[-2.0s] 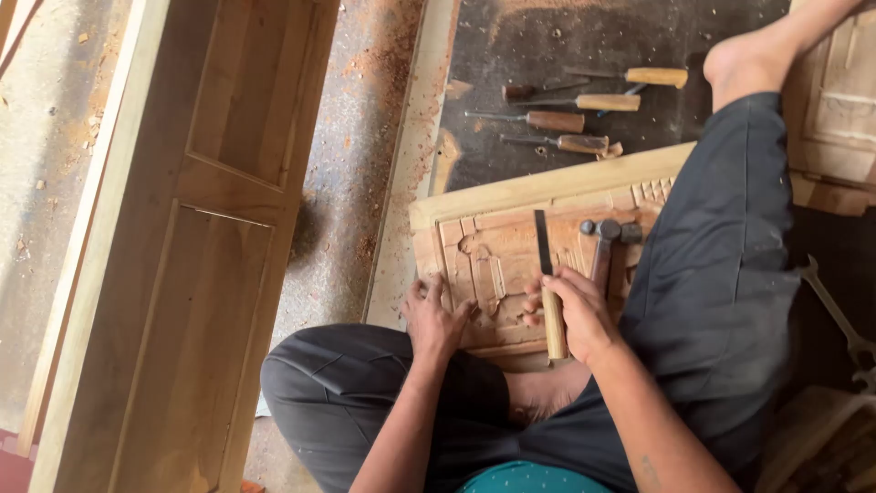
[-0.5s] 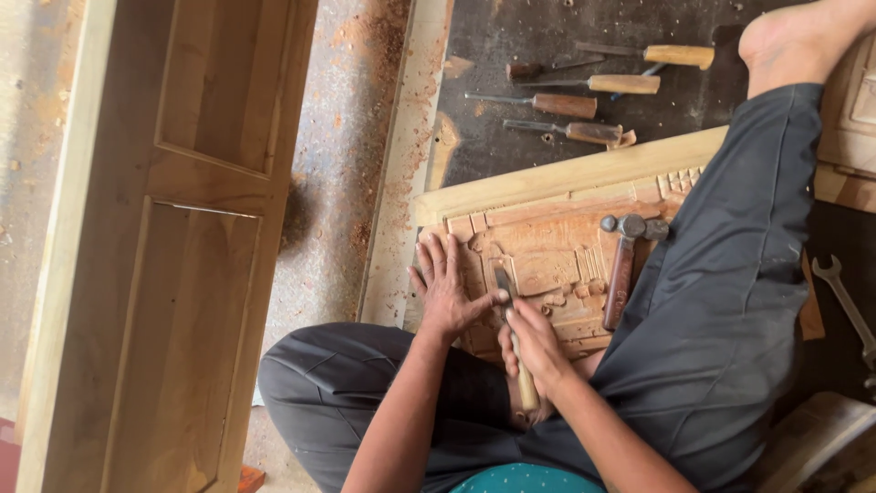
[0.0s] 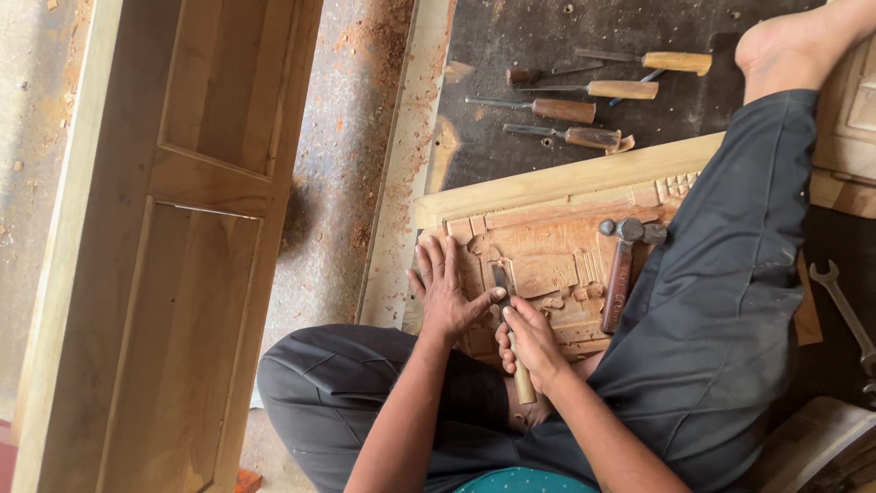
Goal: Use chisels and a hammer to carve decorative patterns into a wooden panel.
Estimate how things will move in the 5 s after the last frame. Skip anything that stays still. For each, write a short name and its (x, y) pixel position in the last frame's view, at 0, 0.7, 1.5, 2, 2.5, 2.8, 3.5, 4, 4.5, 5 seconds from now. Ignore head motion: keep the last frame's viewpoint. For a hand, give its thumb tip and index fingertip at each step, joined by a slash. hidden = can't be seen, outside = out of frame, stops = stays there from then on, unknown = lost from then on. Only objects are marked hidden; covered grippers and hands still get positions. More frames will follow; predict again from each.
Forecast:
flat chisel with pale wooden handle: (513, 336) (550, 328) (526, 376) (517, 366) (518, 366) (520, 367) (516, 353) (514, 341) (511, 337) (526, 339)
left hand: (506, 294)/(448, 238) (513, 320)/(451, 240) (513, 334)/(455, 248) (513, 317)/(459, 246) (514, 319)/(456, 247) (516, 321)/(456, 247) (512, 305)/(453, 244) (507, 290)/(447, 242) (503, 290)/(447, 243) (461, 275)/(444, 243)
right hand: (504, 309)/(499, 314) (551, 302)/(545, 310) (516, 348)/(515, 355) (510, 337)/(505, 338) (511, 337)/(510, 343) (511, 338)/(508, 343) (506, 323)/(505, 330) (505, 310)/(504, 318) (503, 309)/(501, 315) (522, 310)/(509, 310)

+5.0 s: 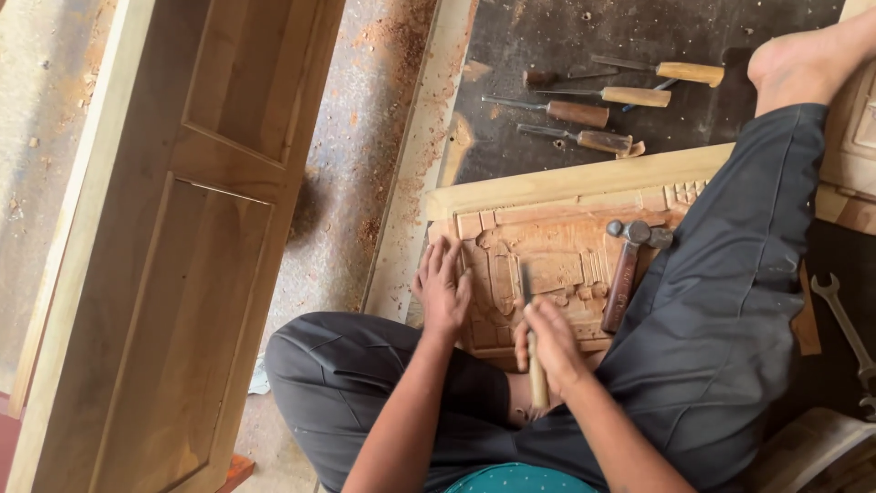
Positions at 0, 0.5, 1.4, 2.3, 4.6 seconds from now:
flat chisel with pale wooden handle: (531, 336) (520, 345) (514, 330) (559, 326) (540, 146)
left hand: (468, 273)/(455, 240) (515, 302)/(456, 237) (510, 289)/(456, 238) (499, 287)/(468, 265) (429, 281)/(410, 259)
right hand: (528, 307)/(516, 307) (509, 318)/(505, 324) (506, 303)/(505, 313) (552, 308)/(543, 307) (515, 164)/(497, 152)

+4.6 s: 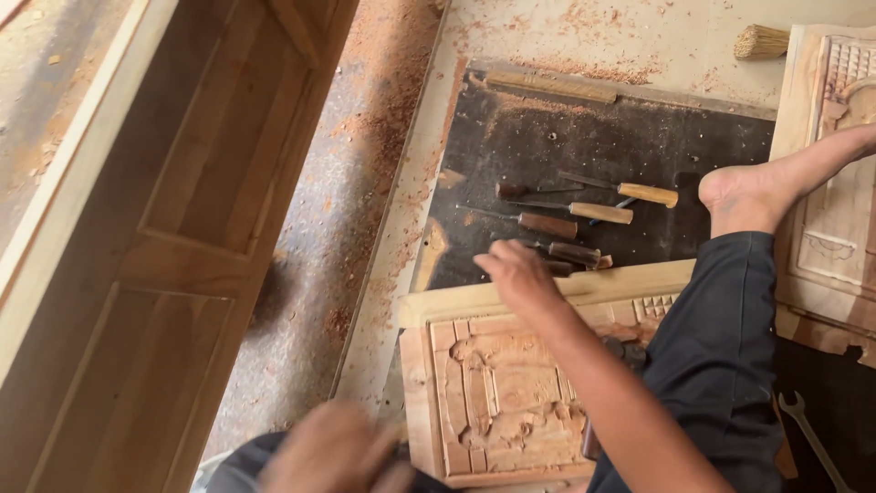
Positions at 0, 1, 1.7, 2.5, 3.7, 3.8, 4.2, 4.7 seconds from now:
flat chisel with pale wooden handle: (527, 266) (508, 243) (522, 264) (522, 264) (554, 416) (552, 435) (552, 461) outside
left hand: (405, 455)/(385, 427) (462, 432)/(466, 408) (490, 479)/(504, 440) (495, 437)/(475, 437) (483, 456)/(488, 404) (485, 458)/(490, 407) (480, 453)/(478, 435) (497, 458)/(443, 369)
right hand: (499, 272)/(481, 258) (498, 246)/(486, 235) (567, 400)/(569, 384) (544, 297)/(544, 286) (558, 404)/(554, 406) (553, 417)/(549, 416) (557, 439)/(541, 422) (512, 485)/(506, 484)

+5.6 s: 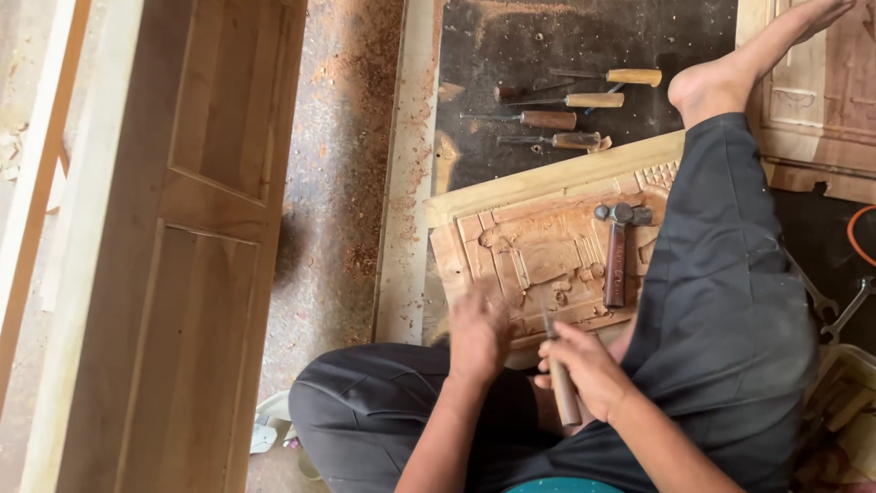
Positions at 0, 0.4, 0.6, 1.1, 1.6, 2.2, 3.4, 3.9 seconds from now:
flat chisel with pale wooden handle: (558, 368) (559, 358) (576, 347) (558, 366) (528, 311) (468, 257) (491, 232) (490, 224)
left hand: (516, 329)/(516, 287) (501, 331)/(488, 290) (515, 337)/(506, 290) (487, 317)/(459, 294) (507, 321)/(515, 314) (489, 273)/(476, 265) (500, 273)/(488, 259) (501, 269)/(492, 251)
right hand: (552, 339)/(549, 317) (551, 355)/(536, 331) (569, 334)/(549, 323) (541, 339)/(538, 348) (532, 317)/(526, 308) (404, 223)/(393, 207) (438, 168)/(459, 201) (442, 174)/(468, 203)

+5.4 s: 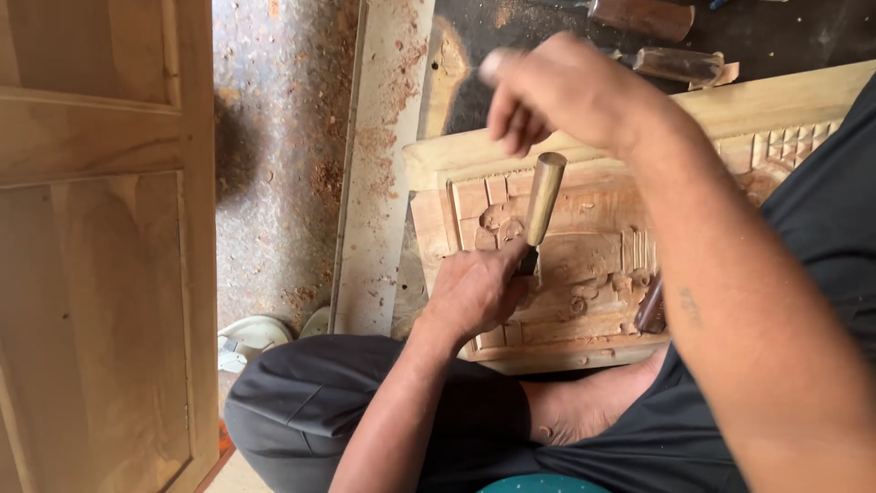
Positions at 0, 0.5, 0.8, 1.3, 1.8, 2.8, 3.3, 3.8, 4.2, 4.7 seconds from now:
flat chisel with pale wooden handle: (537, 230) (536, 233) (526, 247) (420, 265) (426, 304) (613, 372) (585, 360) (692, 210) (590, 301) (541, 395)
ball-peen hammer: (661, 290) (661, 290) (661, 290) (661, 290) (676, 261) (712, 225) stops
carved wooden panel: (626, 233) (626, 233) (626, 233) (626, 233) (626, 233) (626, 233) (626, 233) (626, 233) (632, 246) (667, 235)
left hand: (529, 284)/(521, 257) (526, 287)/(520, 263) (528, 296)/(522, 265) (475, 278)/(462, 275) (477, 297)/(471, 293) (514, 364)/(472, 300) (502, 308)/(499, 276) (145, 233)/(138, 209) (502, 307)/(506, 278) (542, 348)/(503, 231)
right hand: (480, 95)/(498, 156) (485, 108)/(506, 159) (453, 125)/(479, 167) (571, 112)/(537, 116) (644, 266)/(707, 241) (610, 375)/(591, 337) (591, 339)/(571, 319) (556, 231)/(556, 209) (543, 296)/(530, 284) (544, 370)/(531, 344)

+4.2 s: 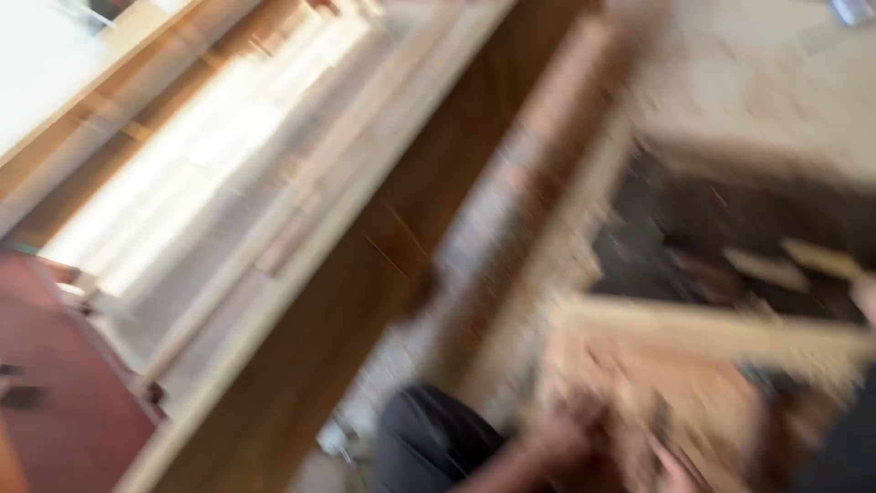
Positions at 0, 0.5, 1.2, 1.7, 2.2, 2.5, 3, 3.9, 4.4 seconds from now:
flat chisel with pale wooden handle: (671, 452) (624, 481) (620, 465) (625, 460) (625, 462) (620, 466) (619, 460) (628, 467) (638, 468)
carved wooden panel: (712, 404) (735, 373) stops
left hand: (585, 438)/(594, 410) (629, 438)/(612, 336) (626, 421)/(602, 319) (627, 419)/(602, 321) (627, 421)/(604, 320) (628, 426)/(606, 322) (629, 417)/(602, 320) (640, 418)/(611, 321) (640, 410)/(609, 322)
right hand: (626, 434)/(615, 421) (631, 453)/(619, 436) (622, 435)/(614, 417) (626, 427)/(613, 422) (627, 429)/(618, 415) (625, 432)/(616, 426) (622, 426)/(615, 431) (632, 438)/(616, 432) (630, 432)/(617, 428)

